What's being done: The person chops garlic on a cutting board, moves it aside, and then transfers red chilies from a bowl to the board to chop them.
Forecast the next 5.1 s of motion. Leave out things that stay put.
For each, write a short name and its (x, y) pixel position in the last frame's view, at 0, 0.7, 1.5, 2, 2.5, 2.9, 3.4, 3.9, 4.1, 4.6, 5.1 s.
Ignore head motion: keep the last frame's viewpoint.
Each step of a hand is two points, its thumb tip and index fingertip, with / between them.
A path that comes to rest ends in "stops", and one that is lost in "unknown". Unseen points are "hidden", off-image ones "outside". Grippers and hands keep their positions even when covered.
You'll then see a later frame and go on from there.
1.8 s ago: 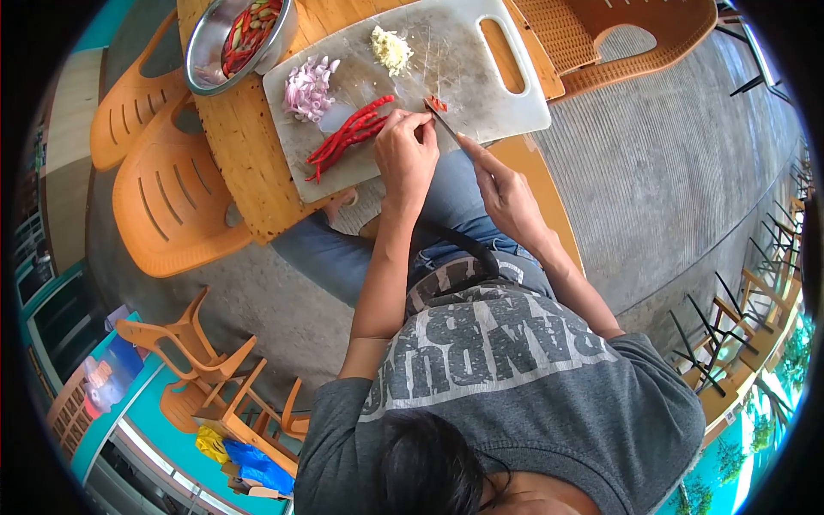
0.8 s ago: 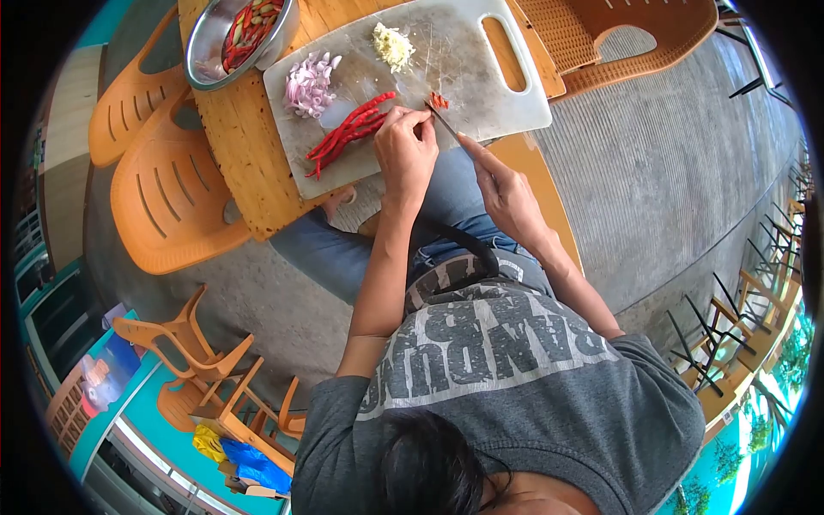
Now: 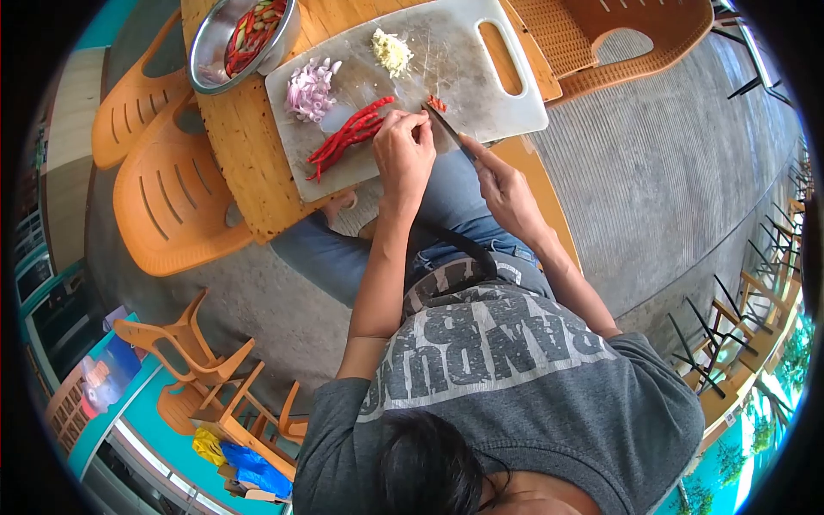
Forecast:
kitchen knife: (451, 131) (448, 132) (450, 133) (432, 124) (451, 132) (448, 132) (450, 136) (445, 130) (429, 115) (451, 137) (448, 132)
right hand: (480, 168)/(465, 141) (477, 169)/(462, 139) (478, 168)/(464, 140) (456, 155)/(443, 124) (477, 165)/(462, 139) (475, 166)/(461, 137) (480, 171)/(465, 142) (473, 164)/(458, 137) (463, 150)/(447, 123) (482, 169)/(468, 145) (478, 164)/(462, 139)

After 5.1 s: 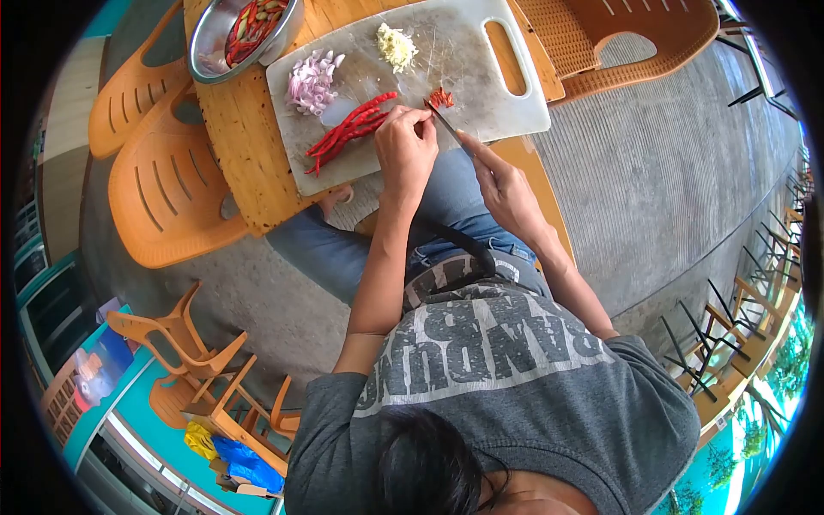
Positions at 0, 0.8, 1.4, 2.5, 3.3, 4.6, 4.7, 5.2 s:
kitchen knife: (451, 129) (458, 132) (437, 114) (442, 125) (452, 130) (442, 125) (434, 116) (452, 133)
right hand: (479, 162)/(464, 136) (484, 164)/(469, 137) (466, 150)/(452, 122) (467, 161)/(454, 131) (478, 164)/(465, 137) (469, 159)/(455, 130) (459, 150)/(447, 121) (481, 166)/(467, 141)

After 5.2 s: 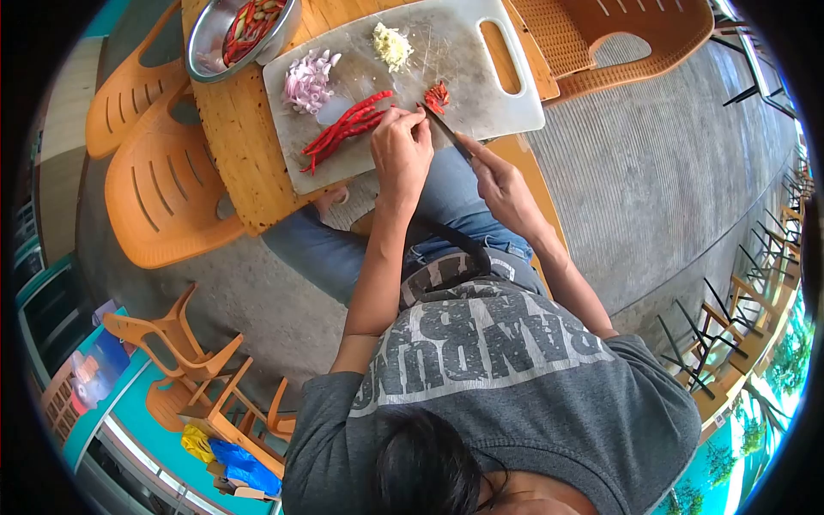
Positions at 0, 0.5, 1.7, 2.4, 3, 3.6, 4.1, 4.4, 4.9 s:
kitchen knife: (447, 131) (437, 122) (429, 119) (442, 127) (434, 132) (444, 132) (442, 133) (447, 132) (426, 117)
right hand: (476, 163)/(462, 139) (464, 156)/(450, 128) (450, 148)/(439, 118) (471, 159)/(457, 132) (459, 163)/(448, 135) (469, 163)/(455, 136) (468, 166)/(456, 139) (472, 163)/(459, 137) (449, 147)/(437, 117)

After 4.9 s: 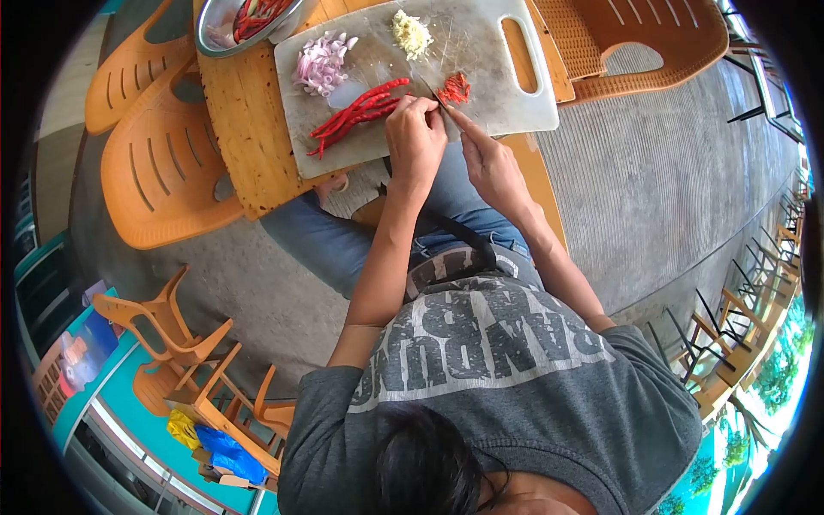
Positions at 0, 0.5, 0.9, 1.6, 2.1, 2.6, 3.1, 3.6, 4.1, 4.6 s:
kitchen knife: (443, 108) (460, 126) (443, 113) (459, 128) (448, 119) (458, 129) (443, 119) (457, 131) stops
right hand: (464, 141)/(454, 110) (484, 159)/(473, 133) (464, 142)/(453, 115) (482, 160)/(471, 133) (470, 152)/(460, 125) (483, 160)/(473, 134) (467, 151)/(457, 126) (482, 160)/(470, 138) stops

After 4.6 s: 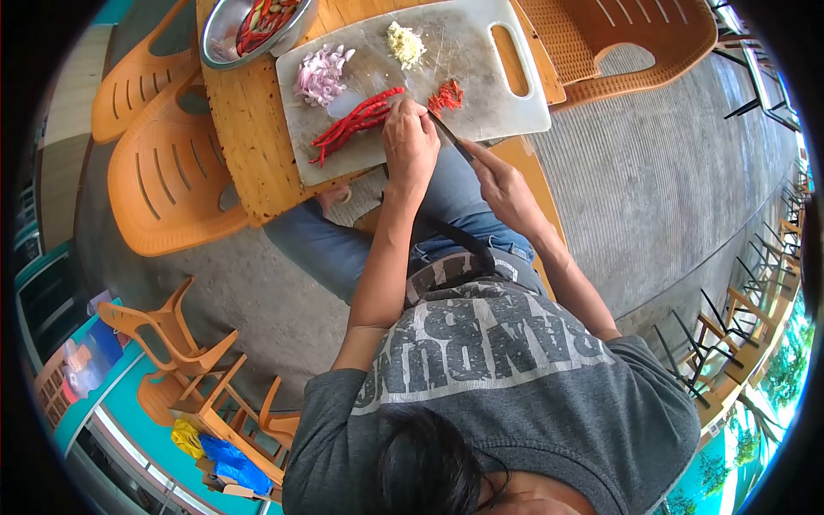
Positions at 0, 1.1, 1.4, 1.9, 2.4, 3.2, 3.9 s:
kitchen knife: (451, 135) (491, 111) (506, 124) (524, 118) (468, 106) (429, 126) (446, 123)
red chili pepper: (363, 106) (363, 106) (363, 106) (363, 106) (363, 103) (348, 117) (423, 105)
left hand: (423, 114)/(421, 111) (450, 132)/(475, 99) (444, 126)/(456, 92) (434, 98)/(437, 76) (360, 104)/(355, 96) (341, 127)/(340, 116) (427, 126)/(427, 104)
right hand: (476, 162)/(464, 142) (515, 139)/(531, 120) (532, 153)/(549, 133) (530, 142)/(534, 126) (491, 137)/(491, 123) (452, 151)/(442, 123) (473, 156)/(460, 124)

